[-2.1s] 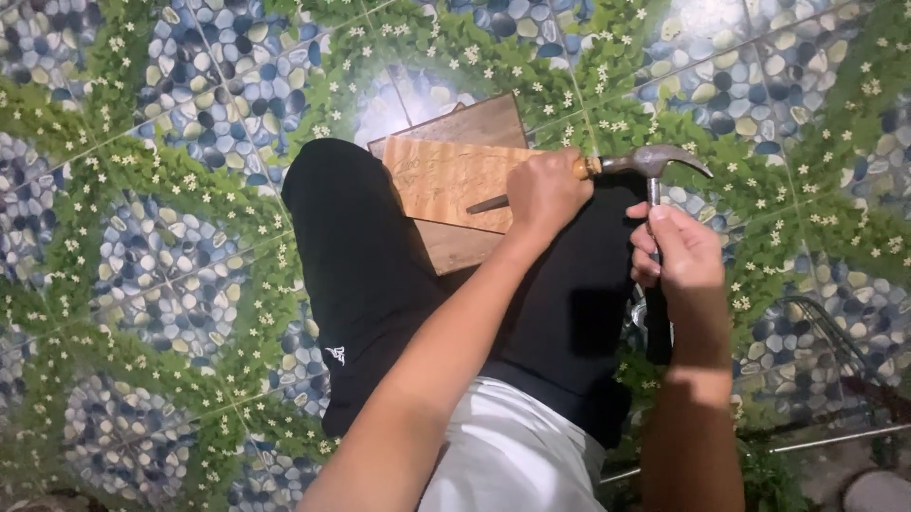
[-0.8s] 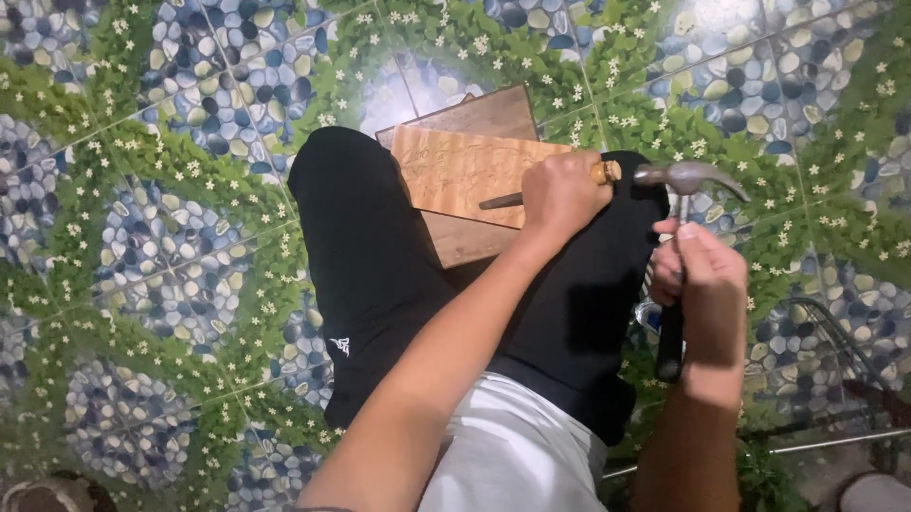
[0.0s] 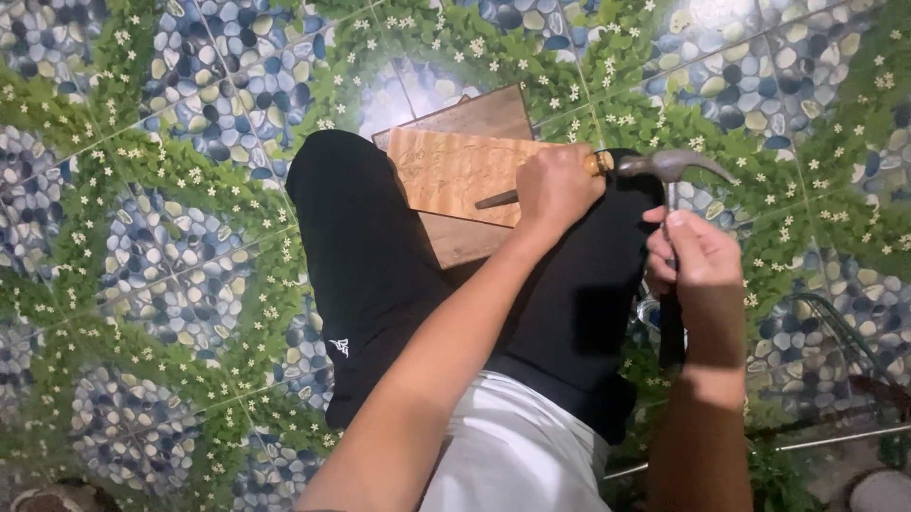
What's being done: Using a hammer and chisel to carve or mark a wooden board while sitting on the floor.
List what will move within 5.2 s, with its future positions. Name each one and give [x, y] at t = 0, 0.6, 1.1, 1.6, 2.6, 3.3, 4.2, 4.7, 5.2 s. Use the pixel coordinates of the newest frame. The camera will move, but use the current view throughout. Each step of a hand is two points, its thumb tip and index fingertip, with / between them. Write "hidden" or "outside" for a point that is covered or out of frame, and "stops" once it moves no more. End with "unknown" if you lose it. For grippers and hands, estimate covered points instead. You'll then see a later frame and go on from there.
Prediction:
claw hammer with black grip: [670, 213] [678, 204] [676, 198] [673, 193] [671, 189] [658, 190] [684, 209] [690, 217] [689, 218]
left hand: [595, 176]/[583, 176] [587, 175]/[582, 179] [586, 163]/[581, 173] [587, 166]/[580, 166] [586, 163]/[580, 167] [578, 168]/[573, 168] [589, 186]/[583, 192] [596, 187]/[586, 196] [596, 188]/[587, 193]
right hand: [675, 215]/[644, 215] [676, 205]/[647, 215] [675, 197]/[649, 204] [672, 192]/[645, 203] [670, 190]/[645, 198] [657, 191]/[634, 198] [684, 211]/[657, 217] [692, 218]/[665, 223] [691, 221]/[664, 225]

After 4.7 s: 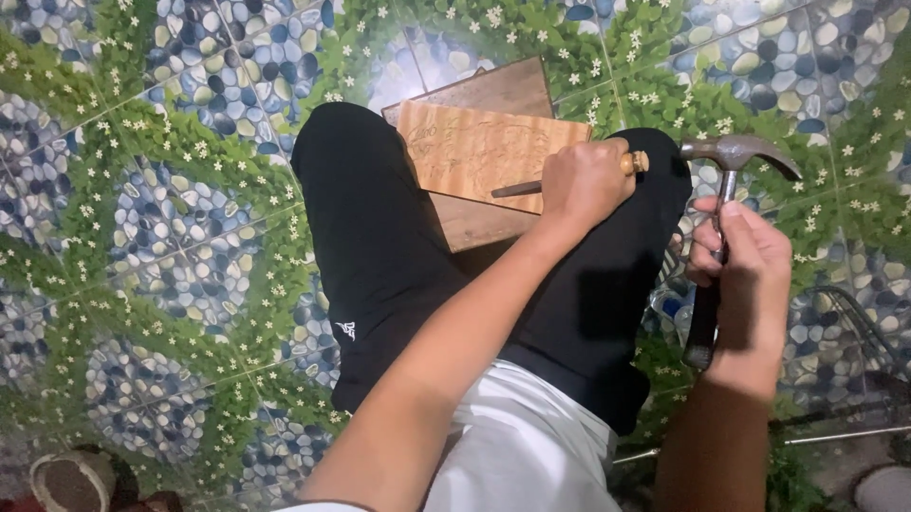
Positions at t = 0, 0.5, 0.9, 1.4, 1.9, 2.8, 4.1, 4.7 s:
claw hammer with black grip: [725, 203] [724, 205] [717, 204] [715, 205] [711, 204] [697, 203] [703, 204] [706, 208]
right hand: [726, 205]/[696, 209] [726, 208]/[695, 212] [718, 206]/[688, 214] [712, 209]/[683, 215] [710, 206]/[675, 214] [696, 209]/[669, 214] [704, 208]/[674, 212] [706, 211]/[678, 217]

